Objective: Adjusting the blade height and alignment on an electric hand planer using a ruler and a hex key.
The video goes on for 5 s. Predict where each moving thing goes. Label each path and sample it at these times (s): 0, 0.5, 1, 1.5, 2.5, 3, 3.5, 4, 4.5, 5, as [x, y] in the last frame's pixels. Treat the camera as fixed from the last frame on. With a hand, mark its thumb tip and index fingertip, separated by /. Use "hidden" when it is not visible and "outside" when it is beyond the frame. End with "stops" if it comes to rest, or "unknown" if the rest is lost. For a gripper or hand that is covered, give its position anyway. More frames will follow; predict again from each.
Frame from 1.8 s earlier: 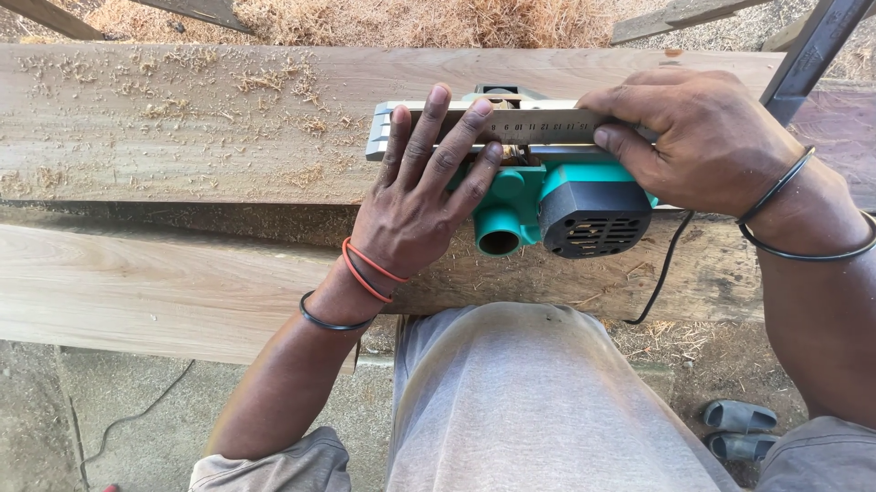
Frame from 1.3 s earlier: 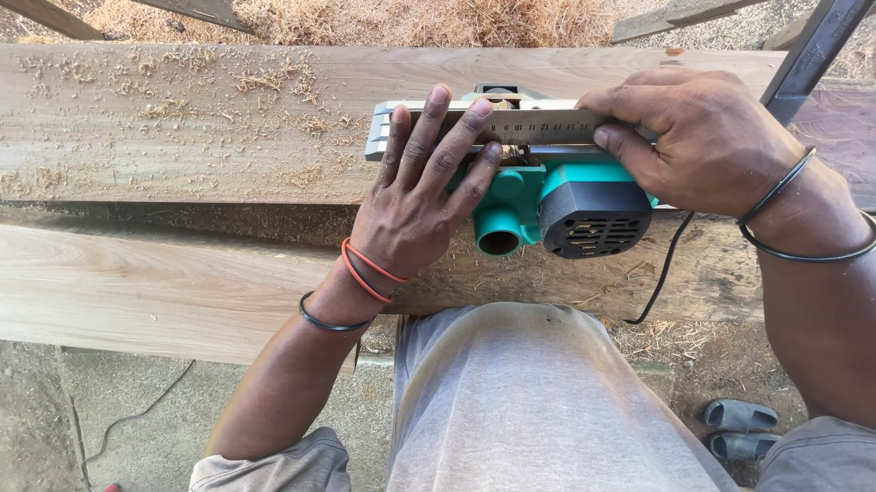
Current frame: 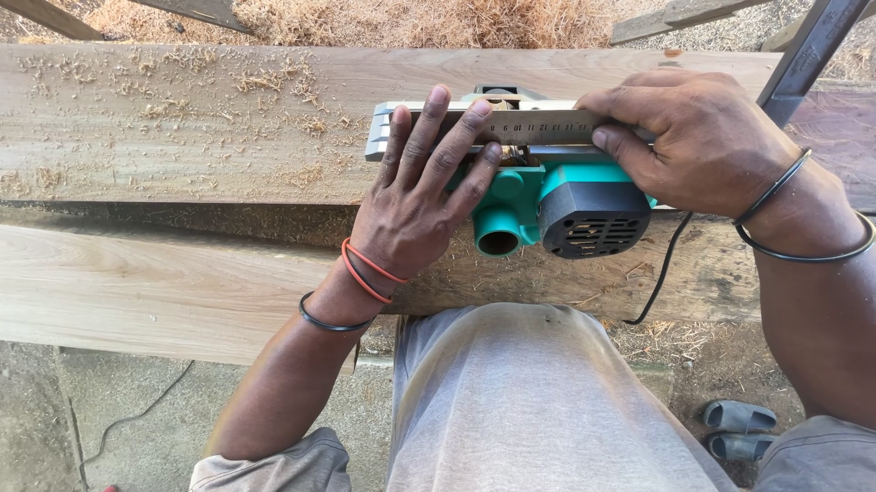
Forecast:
steel try square ruler: [568, 126] [569, 127] [568, 127] [568, 126] [569, 127] [567, 130] [567, 130] outside [802, 127] [802, 127]
teal electric hand planer: [535, 184] [536, 184] [535, 184] [534, 184] [536, 184] [535, 186] [535, 186] [568, 168] stops
left hand: [454, 177]/[499, 143] [457, 179]/[499, 143] [460, 179]/[500, 143] [461, 182]/[497, 145] [515, 264]/[497, 146] [514, 256]/[513, 139] [513, 256]/[519, 133] [525, 277]/[498, 143] [517, 273]/[528, 109] [503, 232]/[509, 76]
right hand: [598, 141]/[586, 107] [600, 141]/[585, 108] [597, 142]/[583, 108] [603, 139]/[584, 106] [604, 139]/[584, 109] [601, 141]/[580, 111] [600, 142]/[580, 110] outside [796, 167]/[824, 150] [725, 200]/[729, 184]

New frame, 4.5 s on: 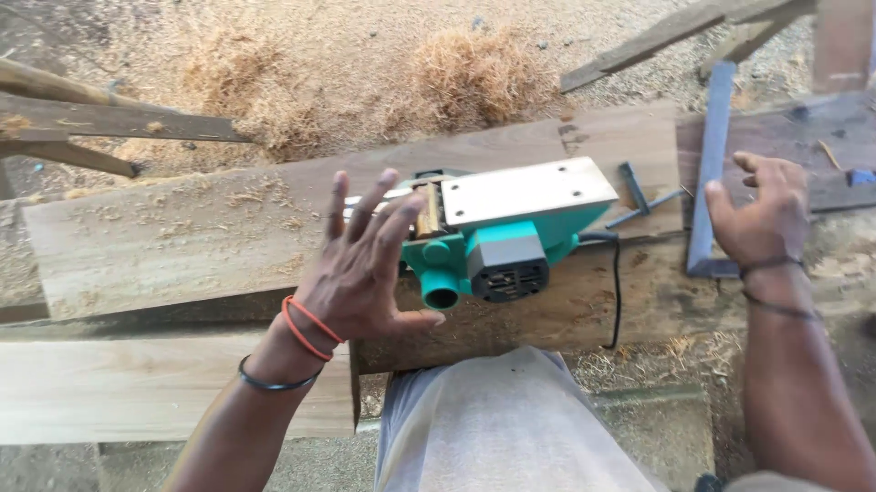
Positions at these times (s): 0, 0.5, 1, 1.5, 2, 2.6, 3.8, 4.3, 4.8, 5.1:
teal electric hand planer: [472, 230] [472, 230] [485, 264] [474, 267] [476, 267] [475, 266] [475, 267] [476, 273] stops
T-handle hex wrench: [638, 195] [645, 188] [554, 162] [438, 152] [436, 158] [435, 160] [434, 153] [426, 172] [435, 190] [420, 173]
left hand: [444, 323]/[416, 196] [413, 294]/[408, 165] [453, 180]/[420, 208] [440, 183]/[426, 209] stops
right hand: [717, 188]/[739, 170] [654, 226]/[655, 211] [593, 190]/[572, 173] [482, 165]/[445, 163] [483, 169]/[452, 171] [477, 171]/[447, 175] [481, 159]/[455, 160] [490, 195]/[445, 183] [508, 206]/[452, 192] [500, 202]/[433, 188]

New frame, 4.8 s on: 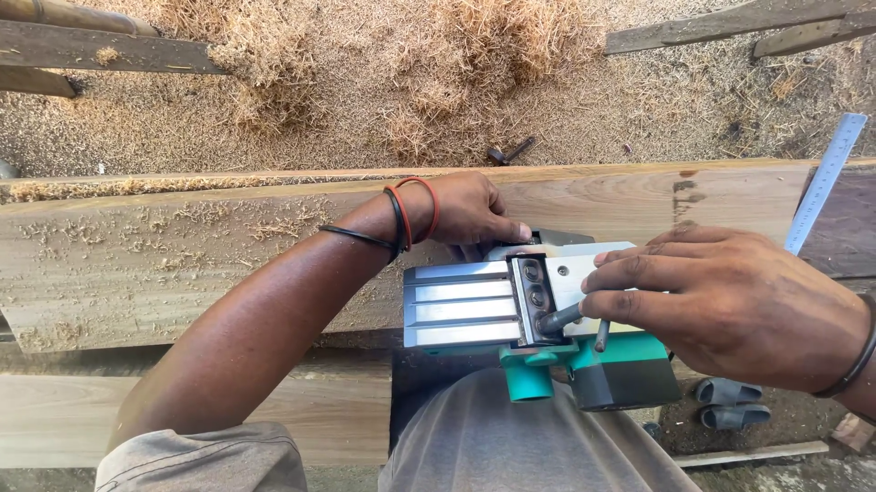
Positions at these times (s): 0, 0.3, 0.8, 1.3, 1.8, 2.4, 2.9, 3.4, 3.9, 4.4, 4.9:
T-handle hex wrench: [578, 312] [578, 313] [578, 312] [579, 310] [577, 308] [566, 289] [558, 254] [555, 255] [556, 250] stops
right hand: [657, 328]/[588, 303] [665, 345]/[586, 323] [639, 325]/[586, 296] [620, 326]/[589, 281] [610, 321]/[589, 283] [620, 290]/[580, 266] [611, 261]/[572, 249] [606, 258]/[567, 250] [579, 258]/[569, 235] [582, 247]/[571, 226] [577, 243]/[572, 212]

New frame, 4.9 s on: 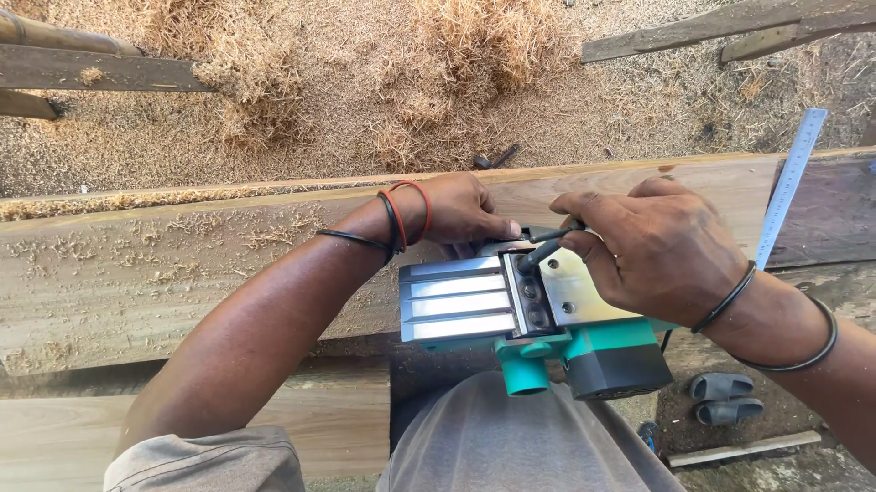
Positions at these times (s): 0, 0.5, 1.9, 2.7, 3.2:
steel try square ruler: [788, 190] [788, 190] [788, 190] [776, 179] [678, 166]
teal electric hand planer: [549, 323] [549, 324] [670, 348] [549, 296] [550, 301]
T-handle hex wrench: [550, 243] [550, 246] [793, 262] [706, 234] [706, 234]
left hand: [521, 231]/[489, 246] [520, 233]/[487, 250] [536, 377]/[562, 330] [497, 228]/[498, 218] [515, 228]/[499, 231]
right hand: [567, 240]/[561, 211] [561, 251]/[561, 228] [798, 246]/[796, 235] [745, 251]/[765, 250] [775, 261]/[766, 216]

